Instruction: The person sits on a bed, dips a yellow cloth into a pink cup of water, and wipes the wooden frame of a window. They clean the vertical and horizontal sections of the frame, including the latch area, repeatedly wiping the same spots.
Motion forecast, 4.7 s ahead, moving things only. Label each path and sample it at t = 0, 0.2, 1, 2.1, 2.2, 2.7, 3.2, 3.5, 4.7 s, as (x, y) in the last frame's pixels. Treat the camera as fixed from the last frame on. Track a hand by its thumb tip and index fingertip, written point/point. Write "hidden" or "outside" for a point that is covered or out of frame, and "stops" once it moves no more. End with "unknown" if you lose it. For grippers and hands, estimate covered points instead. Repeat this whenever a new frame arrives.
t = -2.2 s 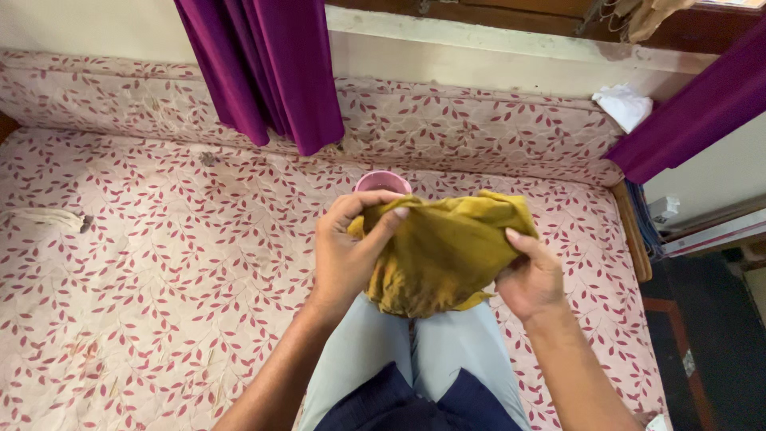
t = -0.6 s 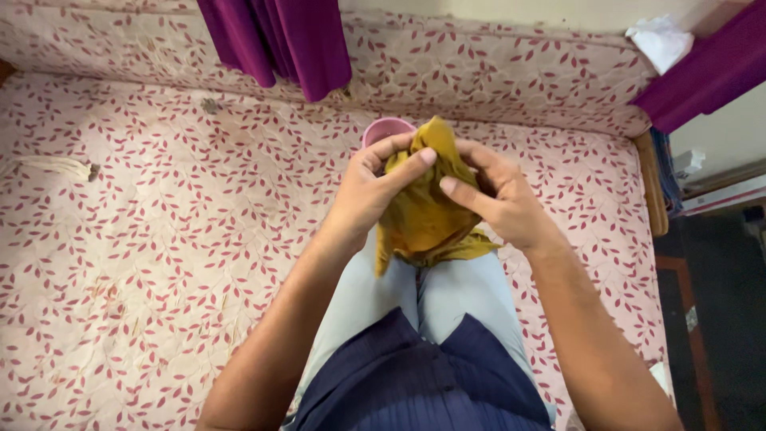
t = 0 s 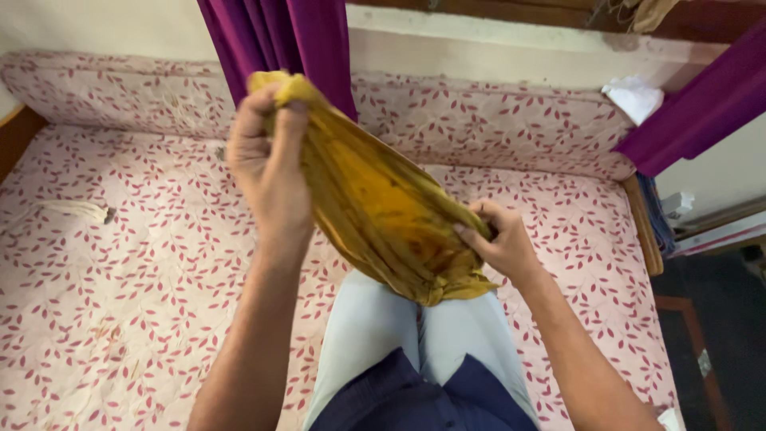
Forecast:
yellow cloth: (377, 204) (365, 197) (421, 207) (469, 187) (471, 180) (444, 242) (452, 243) (448, 225) (409, 187)
left hand: (292, 102)/(297, 93) (240, 82)/(242, 76) (272, 124)/(274, 117) (292, 126)/(298, 120) (290, 122)/(296, 116) (407, 186)/(418, 181) (450, 231)/(451, 207) (470, 228)/(449, 189) (341, 95)/(353, 97)
right hand: (461, 228)/(466, 225) (487, 222)/(487, 205) (598, 204)/(593, 208) (720, 133)/(715, 134) (748, 124)/(749, 123) (504, 183)/(498, 180) (473, 238)/(466, 223) (475, 220)/(462, 205) (481, 239)/(462, 235)

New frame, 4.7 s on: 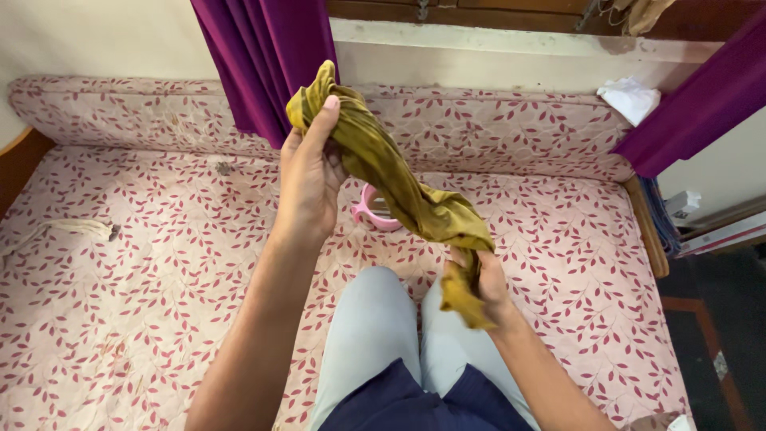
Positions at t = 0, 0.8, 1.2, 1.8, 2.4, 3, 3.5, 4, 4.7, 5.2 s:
yellow cloth: (401, 192) (451, 252) (450, 257) (429, 268) (450, 273) (452, 267) (459, 261) (436, 254) (471, 276) (438, 264)
left hand: (327, 104)/(340, 105) (440, 236)/(416, 203) (428, 248)/(407, 215) (397, 246)/(390, 232) (455, 284)/(443, 260) (456, 269)/(442, 250) (435, 225)/(445, 224) (382, 214)/(376, 198) (365, 212)/(344, 201) (370, 212)/(360, 216)
right hand: (477, 241)/(458, 237) (494, 256)/(450, 233) (508, 253)/(471, 235) (480, 271)/(469, 253) (454, 284)/(452, 272) (455, 281)/(459, 248) (440, 297)/(462, 255) (488, 249)/(482, 230) (517, 252)/(494, 239) (470, 242)/(453, 233)

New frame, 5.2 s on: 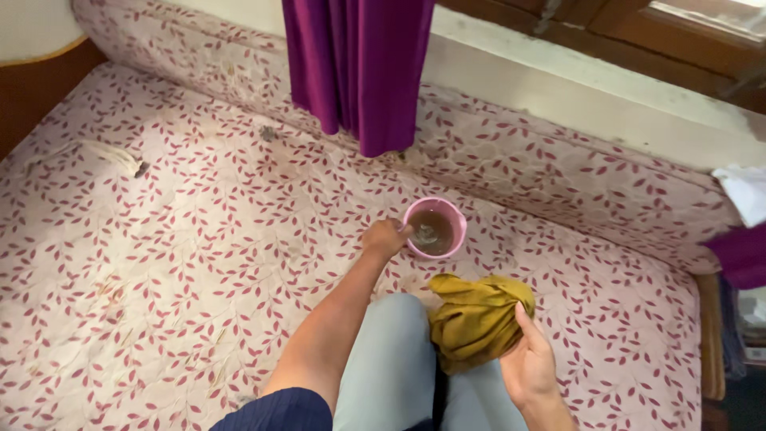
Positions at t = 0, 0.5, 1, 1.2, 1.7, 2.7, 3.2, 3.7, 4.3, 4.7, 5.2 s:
yellow cloth: (476, 318) (477, 307) (473, 306) (471, 317) (465, 323) (481, 298) (541, 139) outside outside outside outside
pink cup: (432, 227) (423, 211) (344, 179) (319, 175) (311, 180) (294, 185) (294, 185) (294, 185) hidden hidden hidden
left hand: (410, 227)/(397, 227) (400, 218)/(394, 224) (324, 192)/(321, 202) (302, 191)/(303, 203) (295, 195)/(298, 209) (410, 224)/(419, 225) (553, 97)/(555, 98) outside unknown
right hand: (522, 307)/(504, 288) (513, 297)/(501, 280) (507, 300)/(494, 284) (506, 309)/(492, 292) (499, 319)/(488, 301) (536, 291)/(507, 271) (546, 155)/(547, 153) outside unknown

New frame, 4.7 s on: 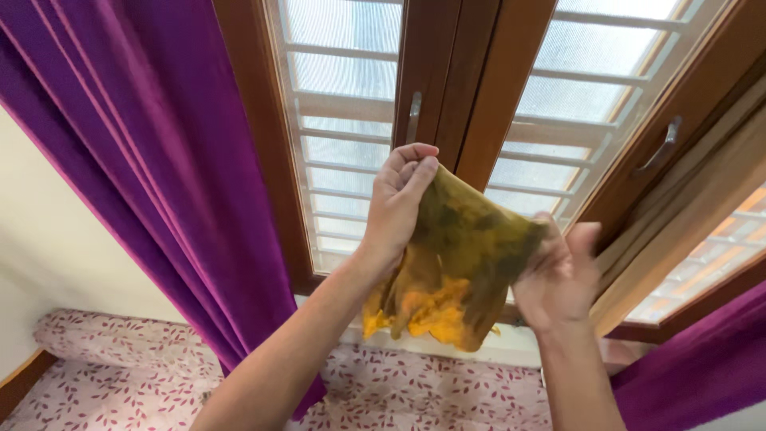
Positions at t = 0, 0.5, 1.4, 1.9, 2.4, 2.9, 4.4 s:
yellow cloth: (455, 257) (455, 306) (384, 304) (381, 233) (384, 198) (310, 206) (446, 103)
purple curtain: (162, 180) (162, 180) (214, 175) (292, 188) (333, 153) (333, 153) outside
left hand: (431, 160)/(437, 153) (466, 172)/(439, 147) outside outside outside (277, 100)/(315, 102) (436, 7)/(467, 12)
right hand: (563, 225)/(526, 221) (490, 255)/(479, 228) (427, 261)/(401, 236) (409, 178)/(422, 140) (403, 112)/(435, 78) (316, 81)/(328, 60) outside

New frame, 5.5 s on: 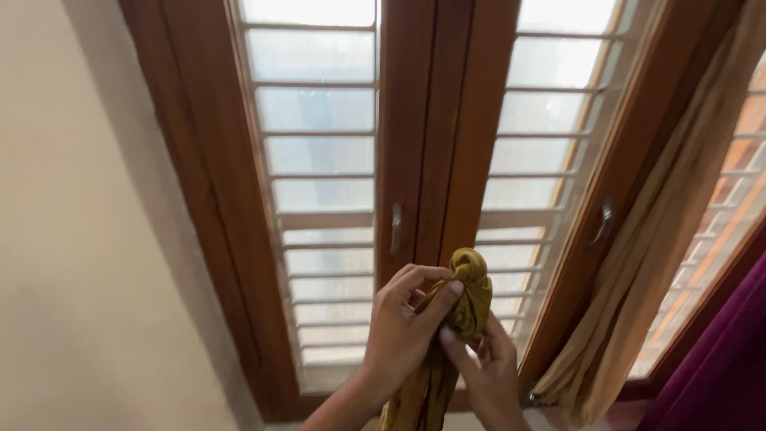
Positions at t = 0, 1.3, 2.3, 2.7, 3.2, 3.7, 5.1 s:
yellow cloth: (457, 321) (375, 416) (427, 340) (421, 284) (416, 258) (414, 308) (418, 287)
left hand: (454, 283)/(452, 276) (367, 342)/(372, 342) (290, 222)/(284, 212) (272, 205)/(259, 173) (269, 218)/(257, 189) (265, 217)/(256, 189) (263, 218)/(257, 193)
right hand: (449, 333)/(455, 308) (406, 398)/(393, 379) (419, 300)/(435, 259) (413, 250)/(414, 231) (412, 209)/(416, 186) (413, 282)/(415, 263) (415, 250)/(412, 229)

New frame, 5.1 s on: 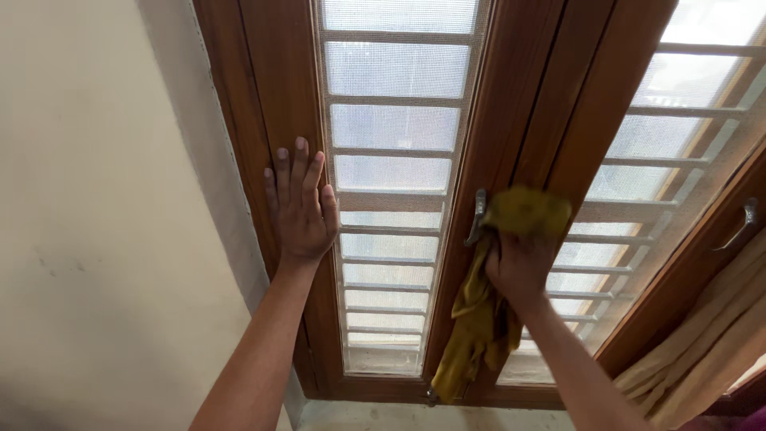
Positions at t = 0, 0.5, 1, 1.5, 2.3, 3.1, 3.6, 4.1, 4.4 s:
yellow cloth: (493, 281) (520, 199) (493, 274) (492, 291) (469, 273) (464, 307) (473, 285) (465, 312) (467, 303)
left hand: (321, 185)/(316, 153) (325, 206)/(321, 175) stops
right hand: (494, 235)/(495, 211) (518, 152)/(532, 114) (486, 244)/(492, 221) (498, 281)/(505, 256) (482, 240)/(487, 229) (486, 231)/(488, 228) (493, 213)/(487, 222) (482, 205)/(482, 220) (493, 203)/(478, 208)

